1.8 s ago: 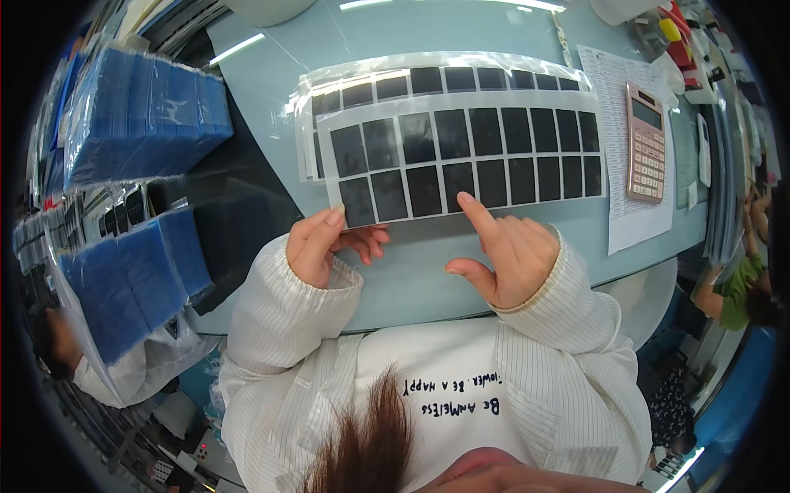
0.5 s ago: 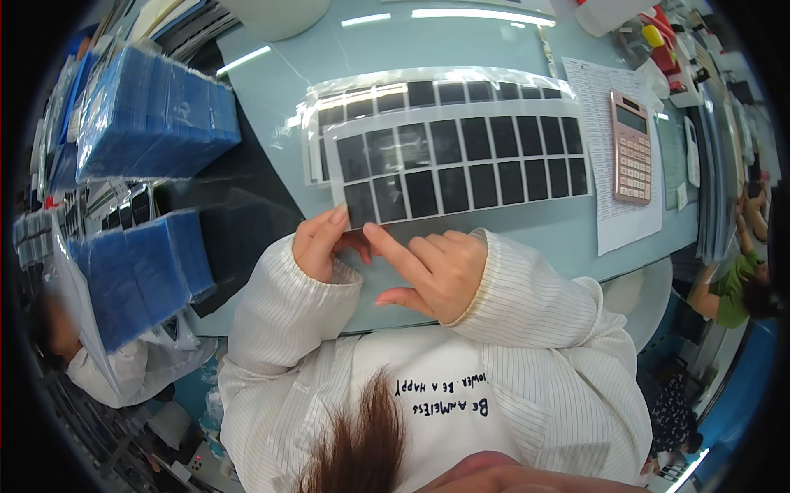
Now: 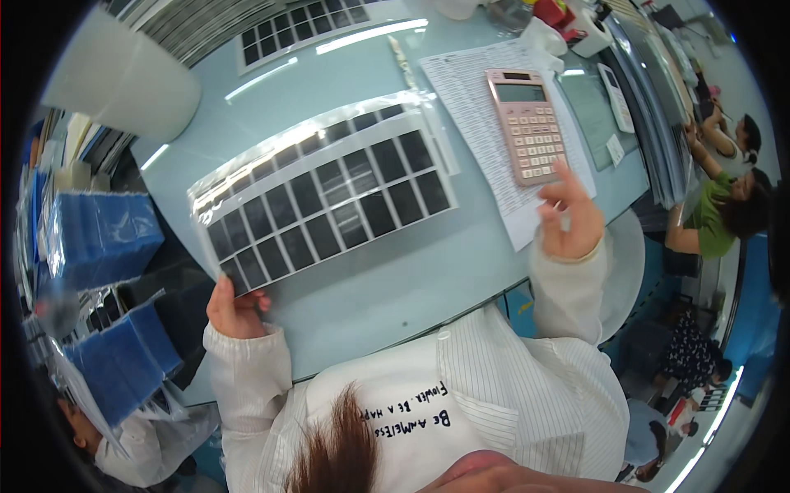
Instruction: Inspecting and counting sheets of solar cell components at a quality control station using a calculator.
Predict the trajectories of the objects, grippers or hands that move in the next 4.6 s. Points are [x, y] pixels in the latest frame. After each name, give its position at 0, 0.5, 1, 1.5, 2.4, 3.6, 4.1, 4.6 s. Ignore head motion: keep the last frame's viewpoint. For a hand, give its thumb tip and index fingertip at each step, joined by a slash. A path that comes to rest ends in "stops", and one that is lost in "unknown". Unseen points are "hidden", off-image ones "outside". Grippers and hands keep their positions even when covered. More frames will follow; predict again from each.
sheet of black rectangular cells: [327, 210] [308, 199] [305, 199] [307, 200] [303, 204] [311, 171] [303, 166] [314, 165]
left hand: [221, 276]/[245, 272] [207, 285]/[230, 276] [203, 288]/[227, 279] [207, 290]/[228, 279] [203, 291]/[225, 280] [214, 237]/[194, 256] [270, 260]/[240, 134] [200, 196]/[199, 198]
right hand: [534, 209]/[548, 171] [551, 211]/[558, 171] [556, 213]/[560, 172] [546, 207]/[559, 165] [563, 210]/[573, 182] [458, 187]/[462, 82] [422, 192]/[341, 97] [449, 114]/[452, 109]

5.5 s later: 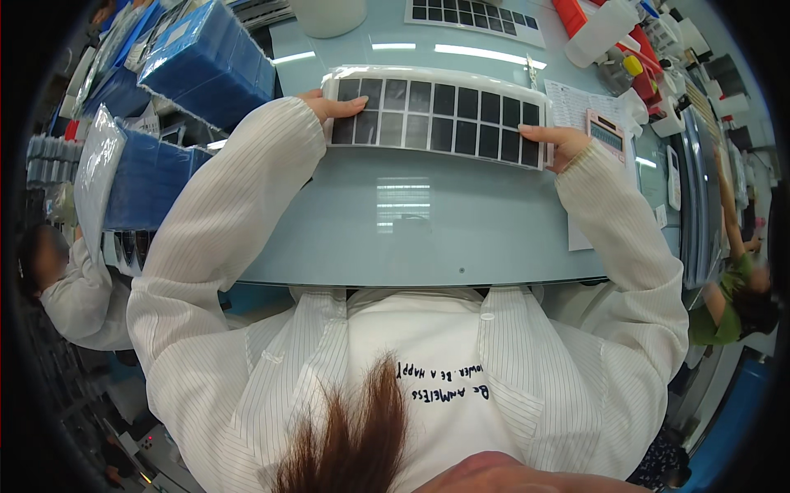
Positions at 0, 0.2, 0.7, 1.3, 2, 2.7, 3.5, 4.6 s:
sheet of black rectangular cells: [441, 118] [440, 132] hidden hidden [428, 234] [425, 228] [414, 208] [432, 106]
stack of black cell sheets: [438, 118] [438, 127] [439, 180] [442, 165] [428, 226] [426, 227] [412, 237] [412, 237]
left hand: [365, 104]/[345, 104] [361, 117]/[332, 99] [323, 128]/[333, 131] [369, 229]/[332, 111] [353, 209]/[340, 164] [328, 225]/[322, 143] [345, 188]/[341, 142] [352, 205]/[343, 134]
right hand: [522, 131]/[529, 130] [521, 148]/[528, 129] [519, 206]/[549, 139] [509, 212]/[545, 133] [518, 232]/[515, 196] [516, 231]/[520, 212] [494, 231]/[484, 178] [494, 230]/[478, 185]

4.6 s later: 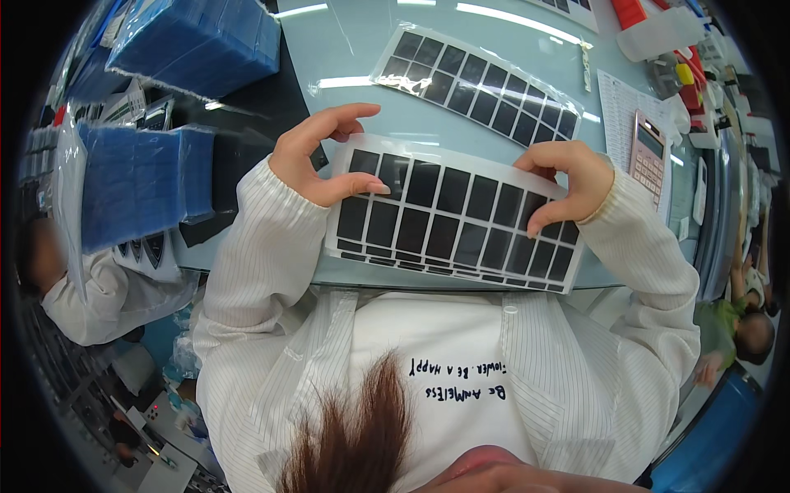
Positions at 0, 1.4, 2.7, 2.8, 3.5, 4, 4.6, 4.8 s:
sheet of black rectangular cells: [459, 216] [486, 92] hidden hidden hidden hidden hidden hidden
sheet of black rectangular cells: hidden [461, 213] [469, 160] [467, 159] [495, 103] hidden hidden hidden
sheet of black rectangular cells: hidden hidden [429, 219] [431, 218] [464, 213] [498, 92] [481, 95] [481, 95]
sheet of black rectangular cells: hidden hidden hidden hidden hidden [457, 233] [468, 219] [480, 187]
left hand: [379, 196]/[369, 110] [368, 228]/[363, 149] [367, 186]/[366, 107] [368, 174]/[362, 91] [363, 180]/[357, 98] [359, 179]/[340, 111] [380, 190]/[375, 132] [380, 183]/[360, 103]
right hand: [534, 238]/[521, 182] [558, 96]/[558, 57] [546, 210]/[536, 156] [542, 203]/[533, 154] [544, 119]/[538, 68] [559, 110]/[549, 90] [536, 215]/[521, 170] [546, 195]/[534, 156]

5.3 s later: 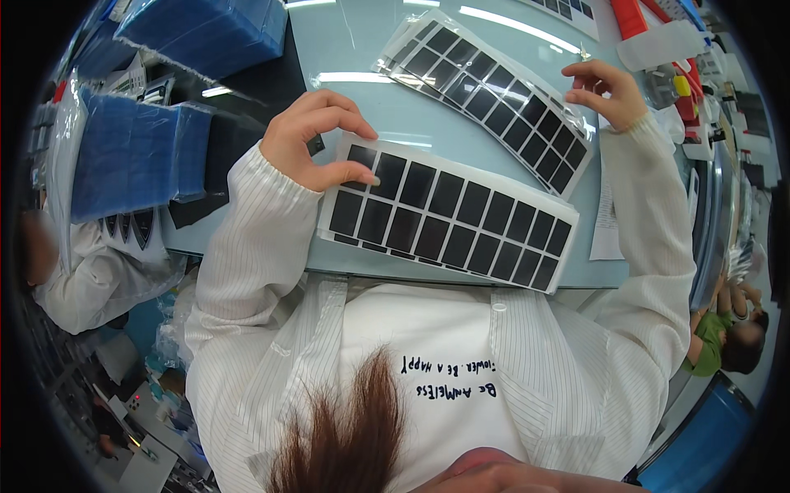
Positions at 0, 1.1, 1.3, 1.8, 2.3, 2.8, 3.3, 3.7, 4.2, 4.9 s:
sheet of black rectangular cells: [452, 219] [497, 88] hidden hidden hidden hidden hidden hidden hidden hidden
sheet of black rectangular cells: hidden [470, 206] [500, 115] [502, 99] hidden hidden hidden hidden hidden hidden
sheet of black rectangular cells: hidden hidden [448, 221] [453, 214] [509, 89] [500, 90] hidden hidden hidden hidden
sheet of black rectangular cells: hidden hidden hidden hidden [454, 223] [467, 205] [508, 95] [508, 95] hidden hidden
sheet of black rectangular cells: hidden hidden hidden hidden hidden hidden [450, 216] [471, 199] [512, 97] hidden
sheet of black rectangular cells: hidden hidden hidden hidden hidden hidden hidden hidden [447, 206] [510, 89]
left hand: [367, 183]/[368, 135] [377, 184]/[383, 99] [368, 189]/[359, 88] [371, 186]/[375, 130] [368, 198]/[371, 127] [379, 183]/[385, 100] [370, 196]/[373, 135] [375, 188]/[371, 100] [369, 190]/[371, 136] [367, 215]/[376, 138]
right hand: [565, 105]/[564, 79] [531, 218]/[517, 177] [547, 136]/[544, 110] [555, 144]/[546, 99] [555, 91]/[552, 78] [525, 209]/[514, 165] [566, 103]/[566, 76] [531, 195]/[522, 153] [569, 110]/[569, 80] [552, 109]/[553, 86]

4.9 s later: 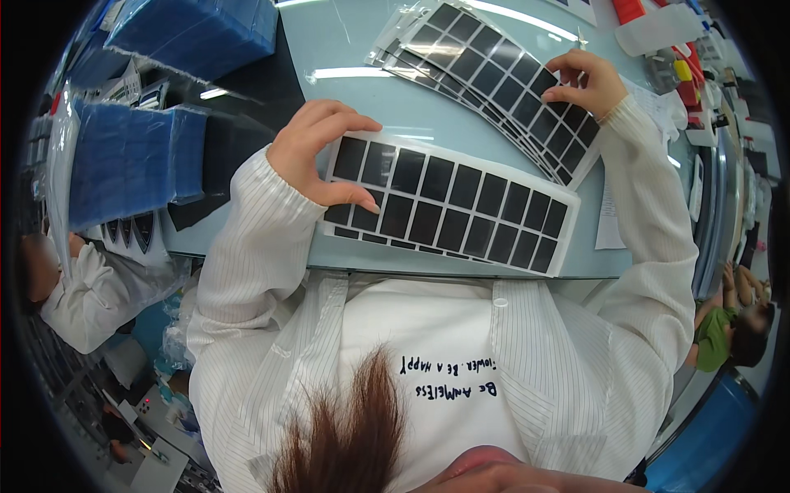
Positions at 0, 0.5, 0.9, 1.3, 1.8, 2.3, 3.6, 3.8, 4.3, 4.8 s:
sheet of black rectangular cells: [447, 205] [462, 182] [501, 80] [495, 74] [495, 74] hidden hidden hidden hidden hidden
sheet of black rectangular cells: hidden hidden [452, 210] [452, 208] [473, 168] [506, 73] hidden hidden hidden hidden
sheet of black rectangular cells: hidden hidden hidden hidden hidden [454, 197] [506, 66] hidden hidden hidden
sheet of black rectangular cells: hidden hidden hidden hidden hidden hidden [475, 198] [511, 74] [498, 66] hidden
sheet of black rectangular cells: hidden hidden hidden hidden hidden hidden hidden [450, 214] [458, 209] [508, 81]
left hand: [365, 209]/[371, 131] [369, 189]/[370, 93] [360, 193]/[367, 131] [373, 181]/[380, 119] [347, 131]/[331, 68] [376, 183]/[378, 120] [377, 183]/[376, 104] [367, 197]/[366, 104] [378, 189]/[382, 135] [370, 204]/[380, 131]
right hand: [552, 97]/[553, 73] [543, 194]/[532, 158] [560, 96]/[561, 72] [508, 215]/[490, 138] [529, 174]/[526, 138] [548, 81]/[550, 49] [521, 201]/[523, 169] [552, 103]/[551, 86] [543, 192]/[533, 140] [550, 101]/[550, 82]

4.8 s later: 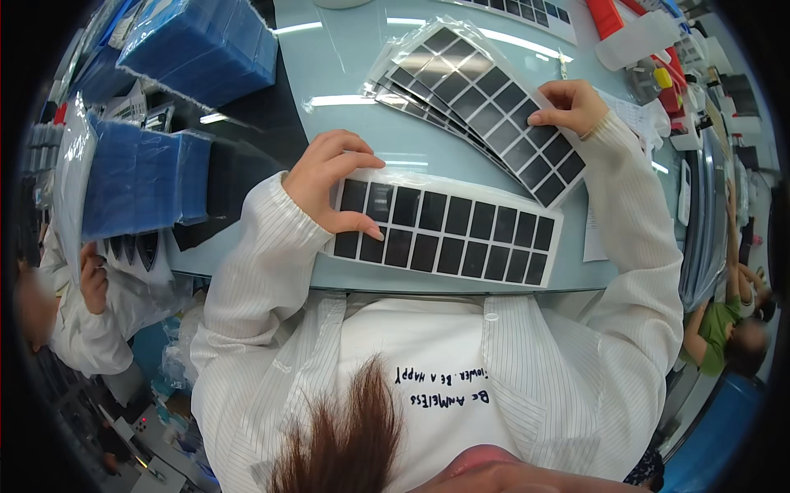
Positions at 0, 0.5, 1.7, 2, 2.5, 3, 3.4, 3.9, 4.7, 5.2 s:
sheet of black rectangular cells: hidden hidden [442, 232] [442, 229] [446, 230] [487, 119] [504, 97] hidden hidden hidden
sheet of black rectangular cells: hidden hidden hidden hidden hidden [435, 237] [438, 233] [505, 89] [506, 101] [471, 93]
left hand: [367, 229]/[376, 161] [376, 220]/[387, 158] [370, 230]/[363, 122] [370, 224]/[378, 167] [371, 224]/[383, 132] [354, 224]/[362, 114] [353, 204]/[363, 106] [341, 167]/[329, 86] [439, 59]/[448, 32] [388, 41]/[355, 35]
right hand: [533, 124]/[534, 105] [527, 233]/[517, 188] [553, 125]/[547, 110] [570, 119]/[574, 91] [509, 222]/[497, 189] [555, 119]/[550, 104] [561, 126]/[553, 87] [562, 128]/[546, 87] [569, 172]/[563, 183] [554, 153]/[565, 148]

